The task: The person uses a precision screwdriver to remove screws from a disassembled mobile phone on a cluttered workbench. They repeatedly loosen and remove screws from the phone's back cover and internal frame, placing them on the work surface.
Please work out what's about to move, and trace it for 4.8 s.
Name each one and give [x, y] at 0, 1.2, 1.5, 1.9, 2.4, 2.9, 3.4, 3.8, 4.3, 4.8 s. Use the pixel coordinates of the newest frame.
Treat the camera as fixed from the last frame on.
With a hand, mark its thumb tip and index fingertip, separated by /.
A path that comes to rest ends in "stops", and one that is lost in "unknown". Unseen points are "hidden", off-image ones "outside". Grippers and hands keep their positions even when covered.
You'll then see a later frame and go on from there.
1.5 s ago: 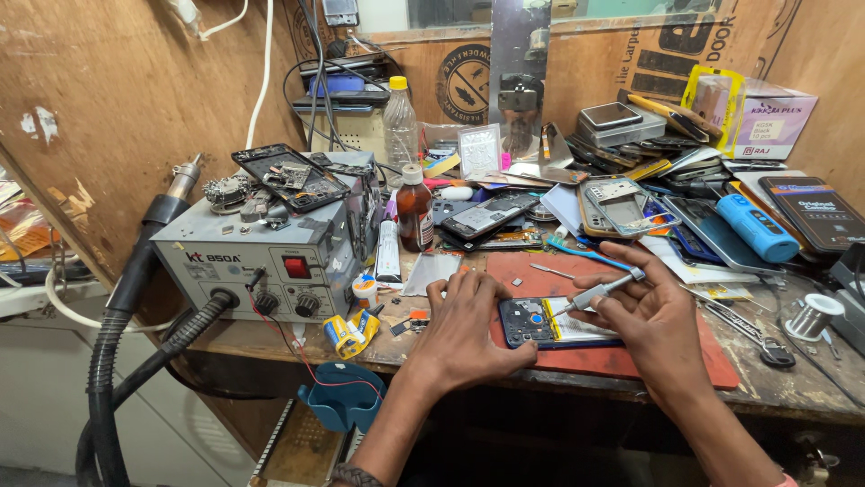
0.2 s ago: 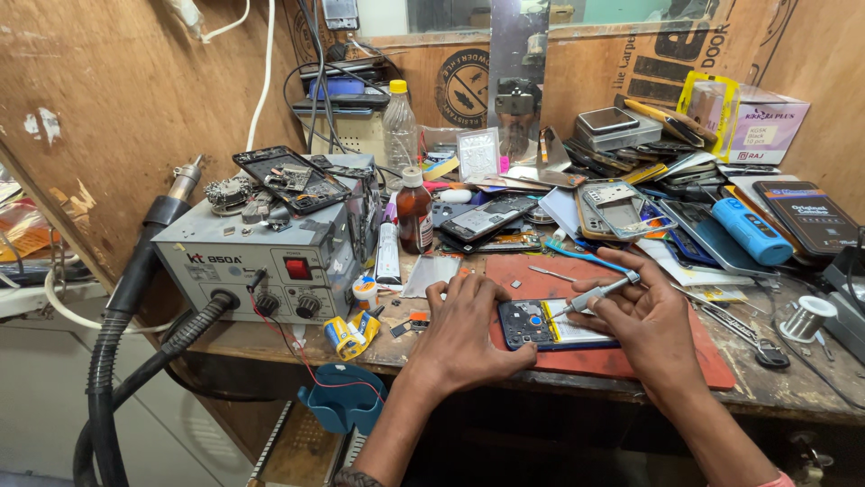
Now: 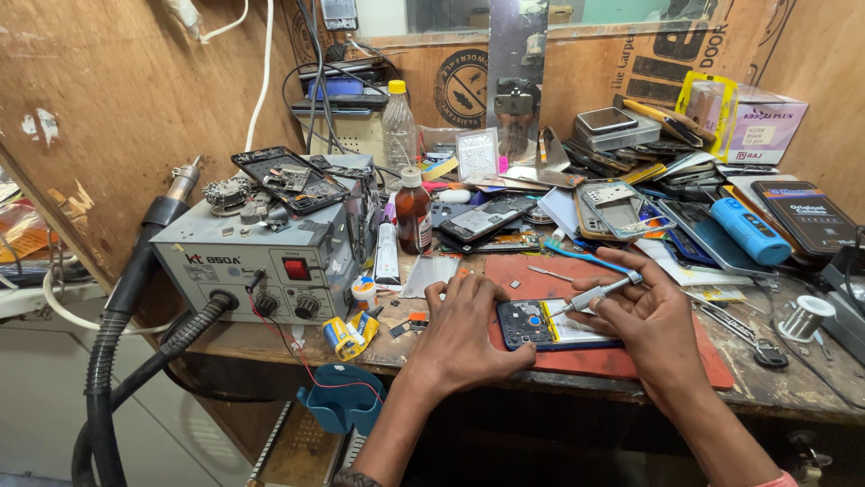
silver precision screwdriver: [597, 292] [599, 295] [597, 296] [597, 296] [597, 295] [597, 296] [573, 284] [549, 275] [546, 272] [558, 277]
right hand: [595, 299]/[600, 256] [592, 298]/[604, 277] [592, 299]/[603, 277] [593, 296]/[603, 277] [591, 296]/[604, 278] [590, 295]/[604, 278] [548, 289]/[561, 254] [535, 285]/[540, 241] [537, 280]/[531, 229] [536, 286]/[540, 250]

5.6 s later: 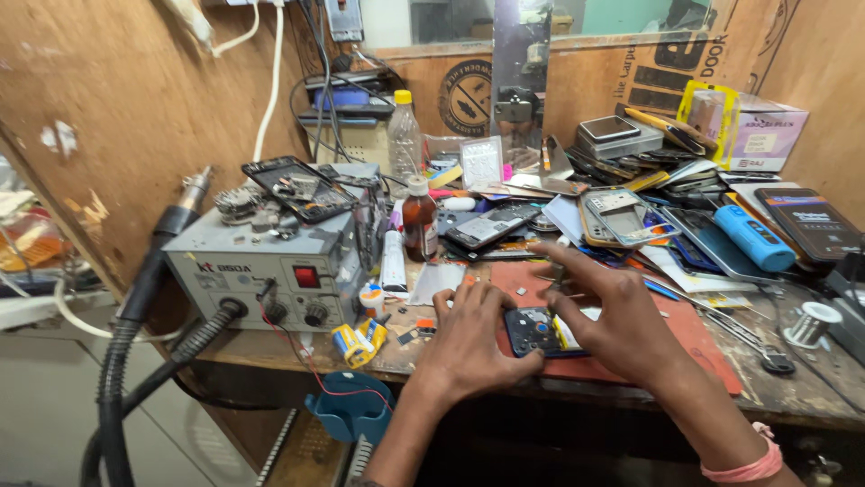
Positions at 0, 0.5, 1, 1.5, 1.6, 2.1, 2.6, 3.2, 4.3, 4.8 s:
silver precision screwdriver: [558, 277] [564, 281] [556, 285] [561, 288] [557, 287] [569, 280] [550, 288] [584, 285] [679, 282] [694, 293]
opened dark blue smartphone: [560, 331] [565, 334] [567, 337] [572, 336] [574, 336] [578, 336] [572, 338] [574, 337] [595, 337] [609, 334]
silver and black cover plate: [437, 281] [437, 281] [437, 281] [437, 281] [437, 281] [437, 281] [437, 281] [437, 281] [437, 281] [460, 274]
left hand: [536, 361]/[506, 308] [539, 361]/[510, 309] [539, 362]/[512, 310] [539, 361]/[510, 311] [539, 363]/[512, 311] [539, 362]/[512, 309] [542, 363]/[514, 310] [538, 364]/[512, 309] [540, 344]/[518, 292] [460, 291]/[443, 275]
right hand: [542, 287]/[539, 239] [550, 293]/[548, 252] [544, 302]/[530, 253] [555, 302]/[539, 244] [552, 304]/[536, 251] [550, 295]/[550, 248] [534, 305]/[526, 262] [560, 292]/[571, 241] [686, 291]/[684, 280] [676, 289]/[685, 298]

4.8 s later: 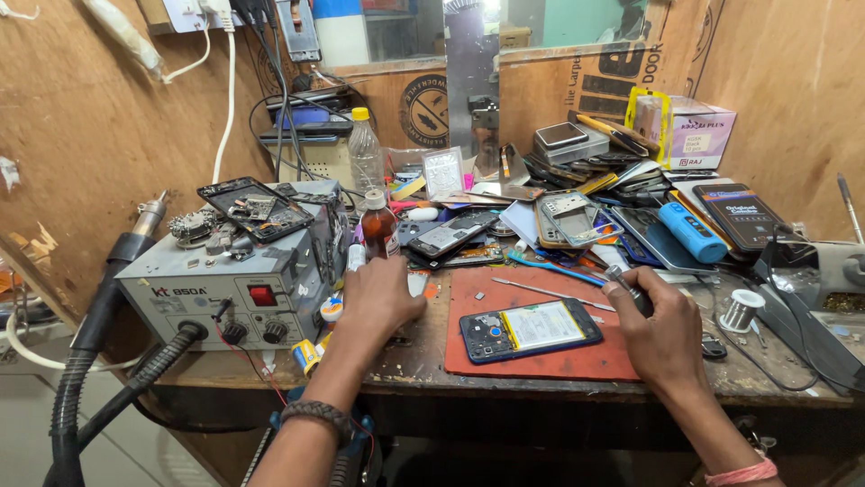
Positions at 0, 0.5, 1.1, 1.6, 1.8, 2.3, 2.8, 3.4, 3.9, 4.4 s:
silver precision screwdriver: [627, 287] [625, 293] [641, 301] [639, 294] [649, 290] [644, 295] [640, 295] [592, 324] [600, 312] [638, 286]
silver and black cover plate: [415, 283] [459, 241] [549, 275] [556, 300] [526, 274] [534, 325] [537, 324] [535, 325] [540, 324] [542, 320]
left hand: [415, 300]/[398, 285] [432, 233]/[433, 241] [541, 304]/[536, 298] [529, 333]/[536, 274] [512, 304]/[503, 274] [518, 357]/[492, 300] [527, 358]/[502, 300] [521, 369]/[487, 309] [518, 364]/[488, 309] [526, 352]/[498, 308]
right hand: [610, 285]/[621, 292] [594, 295]/[610, 302] [593, 293]/[592, 287] [597, 289]/[591, 281] [611, 278]/[593, 271] [608, 284]/[591, 285] [602, 287]/[589, 290] [551, 334]/[558, 303] [564, 310]/[570, 299] [605, 278]/[589, 289]

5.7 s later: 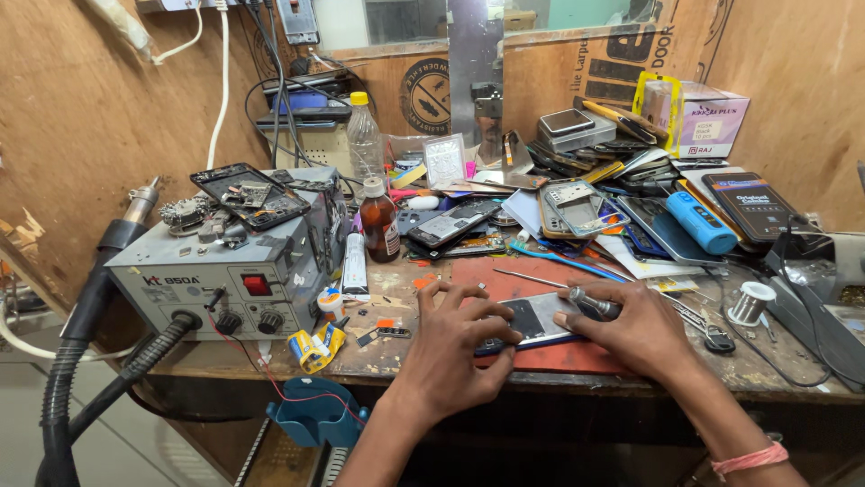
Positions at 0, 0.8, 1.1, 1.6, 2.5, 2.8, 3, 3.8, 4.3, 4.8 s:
silver precision screwdriver: [589, 303] [578, 310] [577, 317] [610, 297] [597, 333] [599, 335] [602, 325] [636, 295] [624, 301] [591, 302]
silver and black cover plate: [541, 317] [536, 315] [534, 318] [531, 283] [531, 296] [533, 301] [530, 304] [551, 312] stops
left hand: [507, 354]/[510, 344] [494, 356]/[478, 299] [502, 356]/[490, 305] [500, 359]/[482, 260] [500, 359]/[484, 265] [502, 360]/[483, 269] [499, 360]/[480, 273] [534, 345]/[529, 320] [532, 348]/[523, 330] [533, 350]/[522, 326]
right hand: [555, 318]/[566, 295] [541, 332]/[563, 285] [536, 349]/[550, 295] [576, 287]/[569, 268] [557, 331]/[559, 309] [551, 332]/[563, 313] [561, 315]/[564, 301] [602, 284]/[606, 282] [592, 296]/[596, 286] [572, 316]/[574, 291]

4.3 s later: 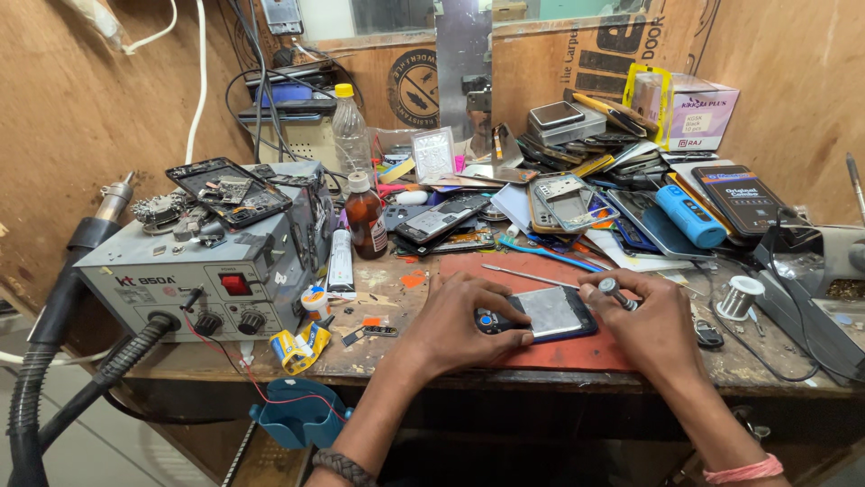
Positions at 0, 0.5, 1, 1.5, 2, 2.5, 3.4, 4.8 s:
silver precision screwdriver: [618, 295] [584, 297] [633, 284] [626, 292] [605, 301] [610, 242] [437, 261] [647, 286]
left hand: [524, 344]/[515, 326] [525, 346]/[514, 321] [547, 321]/[530, 263] [525, 285]/[515, 278] [550, 353]/[548, 316] [498, 286]/[497, 265] [316, 287]/[344, 274] [535, 347]/[547, 328]
right hand: [585, 290]/[589, 279] [565, 310]/[567, 285] [582, 309]/[586, 281] [577, 309]/[582, 281] [586, 294]/[600, 269] [624, 207]/[601, 237] [426, 272]/[448, 227] [651, 285]/[667, 244]

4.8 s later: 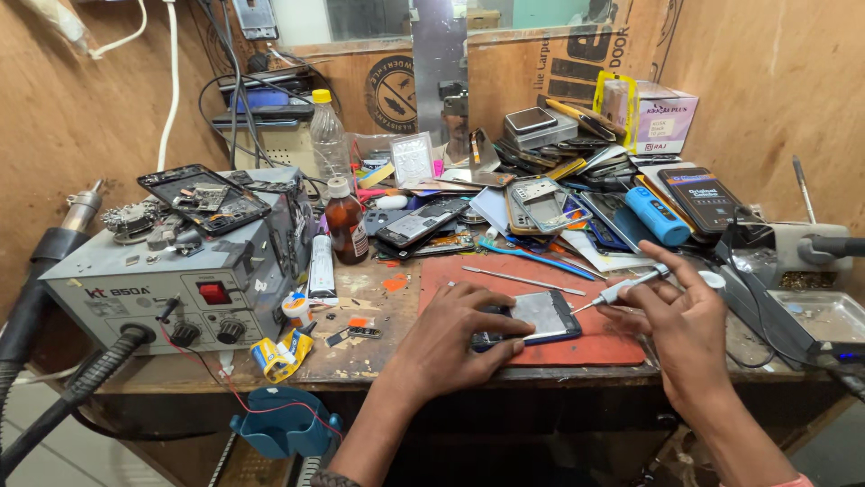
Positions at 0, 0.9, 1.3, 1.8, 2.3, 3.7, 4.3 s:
silver precision screwdriver: [623, 288] [619, 300] [620, 300] [622, 300] [623, 300] [628, 293] [600, 286]
left hand: [518, 351]/[530, 332] [520, 348]/[532, 331] [520, 348]/[533, 330] [521, 348]/[533, 330] [520, 349]/[532, 331] [542, 349]/[568, 332] [541, 350]/[570, 330]
right hand: [627, 288]/[641, 248] [621, 294]/[628, 261] [621, 295]/[627, 262] [620, 297]/[630, 261] [621, 300]/[633, 256] [609, 297]/[636, 251] [570, 302]/[592, 247]

